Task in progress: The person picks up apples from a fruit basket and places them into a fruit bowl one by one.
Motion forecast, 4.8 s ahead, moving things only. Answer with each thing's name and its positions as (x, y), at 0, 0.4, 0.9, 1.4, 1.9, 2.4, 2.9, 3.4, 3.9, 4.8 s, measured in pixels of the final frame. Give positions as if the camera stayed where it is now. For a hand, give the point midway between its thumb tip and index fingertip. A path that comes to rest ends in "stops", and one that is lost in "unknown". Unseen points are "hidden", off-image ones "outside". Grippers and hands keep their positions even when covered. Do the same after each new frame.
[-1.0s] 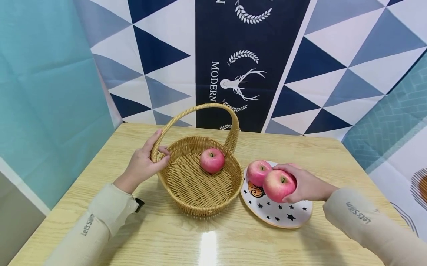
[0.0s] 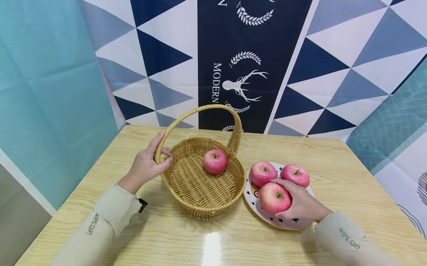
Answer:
right hand: (277, 198) (275, 200) (277, 202) (279, 200) (278, 198) (284, 193) (280, 181) (269, 172) (256, 166) (243, 162)

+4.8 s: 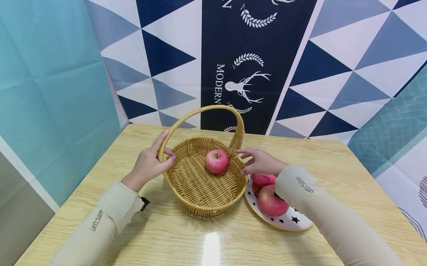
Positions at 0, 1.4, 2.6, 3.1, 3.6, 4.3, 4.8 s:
red apple: (217, 161) (217, 161) (215, 161) (213, 161) (212, 162) (214, 161) (211, 155)
right hand: (245, 163) (223, 151) (218, 155) (215, 157) (214, 158) (216, 157) (214, 154)

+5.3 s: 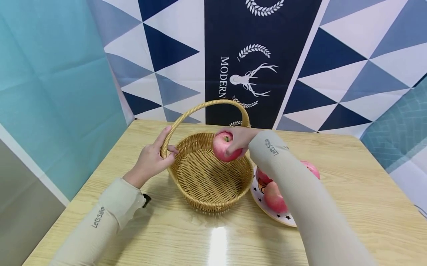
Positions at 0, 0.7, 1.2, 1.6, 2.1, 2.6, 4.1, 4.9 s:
red apple: (227, 146) (246, 146) (253, 150) (276, 155) (302, 159) (321, 165) (333, 197) (312, 201)
right hand: (229, 146) (247, 146) (255, 151) (278, 154) (304, 158) (324, 164) (336, 194) (315, 199)

